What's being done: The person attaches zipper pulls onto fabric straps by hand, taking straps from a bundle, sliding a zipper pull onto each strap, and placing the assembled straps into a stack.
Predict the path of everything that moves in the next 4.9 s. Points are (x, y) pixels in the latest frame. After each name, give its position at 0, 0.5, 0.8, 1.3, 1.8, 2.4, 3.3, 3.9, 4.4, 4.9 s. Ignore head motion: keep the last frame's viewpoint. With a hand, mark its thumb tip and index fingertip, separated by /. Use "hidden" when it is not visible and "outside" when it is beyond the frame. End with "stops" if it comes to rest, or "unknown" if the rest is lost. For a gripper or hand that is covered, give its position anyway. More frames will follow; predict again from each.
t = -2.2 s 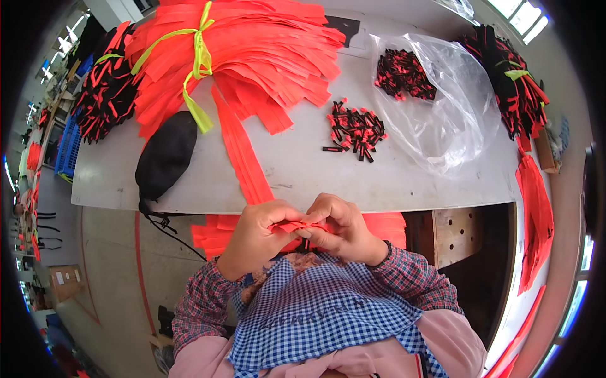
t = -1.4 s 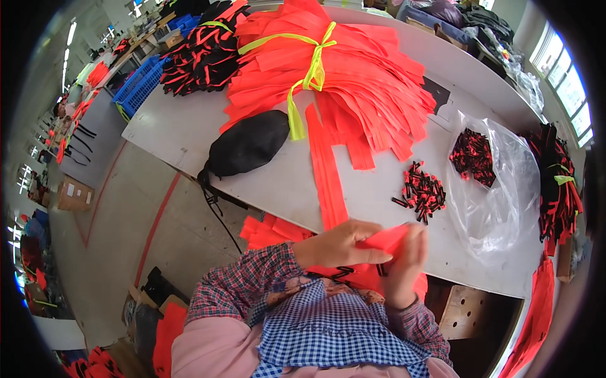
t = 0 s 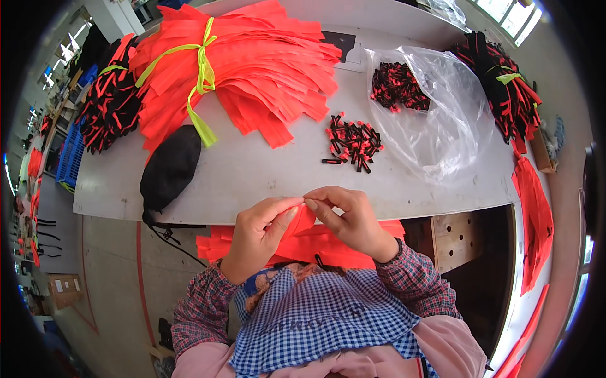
red fabric zipper strap: (301, 227) (301, 242) (307, 241) (310, 228) (300, 223) (301, 219) (309, 225) (307, 229) (306, 232) (305, 235)
black and red zipper pull: hidden hidden hidden hidden (339, 136) (334, 205) (341, 215) (334, 220) (317, 232) (318, 233)
left hand: (294, 212)/(299, 200) (301, 224)/(300, 220) (303, 224)/(302, 217) (301, 223)/(303, 216) (301, 219)/(299, 210) (301, 215)/(300, 206) (316, 222)/(314, 212) (313, 220)/(310, 216) (309, 220)/(310, 214) (309, 221)/(307, 211)
right hand: (308, 211)/(306, 199) (307, 227)/(312, 229) (308, 220)/(311, 228) (328, 163)/(332, 161) (338, 144)/(341, 143) (327, 183)/(327, 188) (308, 213)/(320, 206) (307, 213)/(310, 206) (309, 213)/(307, 200) (308, 215)/(305, 203)

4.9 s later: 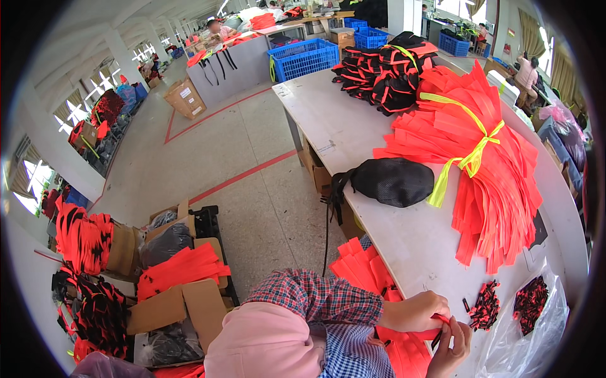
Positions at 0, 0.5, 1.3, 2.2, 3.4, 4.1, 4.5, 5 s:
black and red zipper pull: (437, 339) (435, 340) (440, 338) (425, 320) (427, 331) (422, 334) (422, 338) (419, 343)
left hand: (441, 327)/(446, 321) (439, 326)/(441, 321) (448, 323)/(451, 318) (433, 314)/(442, 310) (416, 329)/(426, 325) (417, 332)/(427, 331) stops
right hand: (447, 325)/(454, 318) (447, 324)/(453, 315) (456, 324)/(448, 325) (438, 323)/(432, 322) (418, 337)/(433, 329) (418, 339)/(430, 332) (417, 341)/(430, 334) (414, 343)/(428, 336)

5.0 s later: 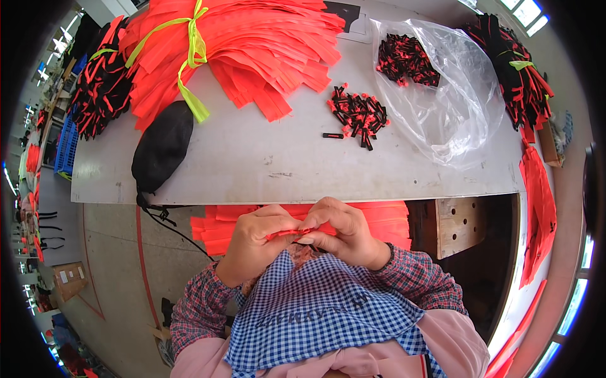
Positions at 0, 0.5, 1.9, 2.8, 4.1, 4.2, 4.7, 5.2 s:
red fabric zipper strap: (299, 232) (300, 235) (338, 183) (346, 162) (260, 157) (269, 175) (279, 177) (295, 178)
black and red zipper pull: hidden hidden hidden hidden hidden (214, 129) (196, 124) (212, 116)
black and red zipper pull: (305, 241) (313, 251) (324, 229) (332, 209) (307, 201) (291, 198) (270, 184) (276, 167)
left hand: (297, 237)/(300, 227) (301, 239)/(305, 227) (326, 218)/(335, 201) (342, 194)/(347, 167) (273, 177)/(290, 169) (260, 174)/(276, 168) (273, 180)/(285, 181) (279, 162)/(289, 165)
right hand: (303, 246)/(302, 228) (303, 248)/(308, 232) (395, 111)/(388, 98) (365, 113)/(370, 84) (294, 185)/(292, 184) (294, 192)/(291, 192) (300, 208)/(302, 202) (311, 212)/(315, 206)

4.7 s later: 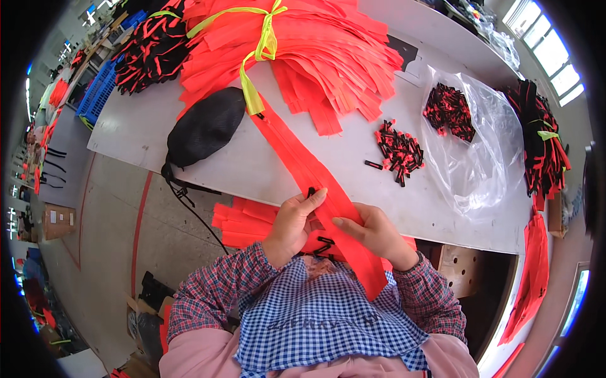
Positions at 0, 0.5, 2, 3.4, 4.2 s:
red fabric zipper strap: (324, 189) (336, 194) (317, 195) (321, 234) (304, 235)
black and red zipper pull: (259, 115) (275, 112) (265, 143) hidden (217, 199)
black and red zipper pull: (311, 193) (318, 179) hidden (273, 217) (256, 222)
left hand: (319, 191)/(328, 194) (324, 175)/(332, 180) (302, 160)/(297, 168) (271, 230)/(265, 212) (224, 204)/(218, 196)
right hand: (338, 223)/(338, 218) (346, 228)/(348, 225) (331, 242)/(326, 237) (377, 261)/(378, 250) (350, 265)/(352, 256)

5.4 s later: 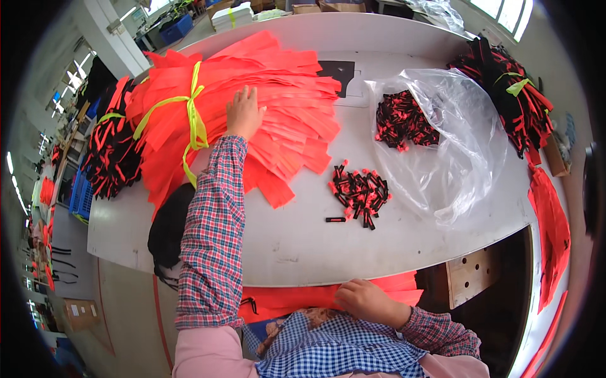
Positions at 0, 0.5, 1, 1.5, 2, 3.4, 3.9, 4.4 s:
red fabric zipper strap: hidden hidden (262, 111) (259, 245) (277, 275) (279, 280) (273, 273) (279, 289)
black and red zipper pull: (335, 219) (335, 219) (335, 219) (335, 219) (335, 219) (336, 215) (352, 236) (324, 312)
left hand: (263, 105)/(253, 87) (267, 111)/(262, 105) (265, 118)/(263, 112) (315, 274)/(326, 258) (320, 319)/(313, 308) (304, 304)/(301, 294) (288, 294)/(284, 283) (309, 307)/(308, 298)
right hand: (341, 304)/(342, 297) (334, 304)/(337, 297) (332, 313)/(332, 306) (348, 254)/(339, 255) (335, 298)/(332, 287) (350, 215)/(353, 213) (361, 233)/(357, 230) (327, 304)/(317, 300)

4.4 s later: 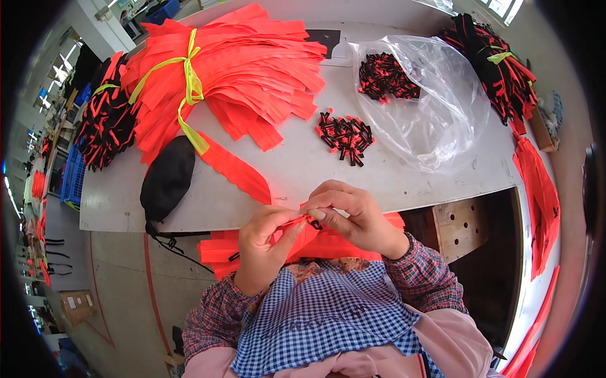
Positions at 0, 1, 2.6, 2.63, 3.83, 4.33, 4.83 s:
red fabric zipper strap: (269, 202) (263, 193) (278, 202) (278, 202) (279, 202) (279, 202) (253, 212)
black and red zipper pull: (314, 223) (292, 231) (306, 228) (304, 230) (302, 244) (305, 246) (312, 252)
left hand: (299, 226)/(298, 214) (288, 218)/(290, 198) (304, 239)/(302, 226) (302, 240)/(301, 226) (304, 249)/(307, 236) (307, 251)/(309, 239) (307, 246)/(312, 239)
right hand: (317, 213)/(306, 209) (310, 220)/(305, 217) (309, 235)/(305, 222) (309, 238)/(304, 224) (309, 254)/(305, 239) (310, 256)/(313, 245) (311, 239)/(312, 239)

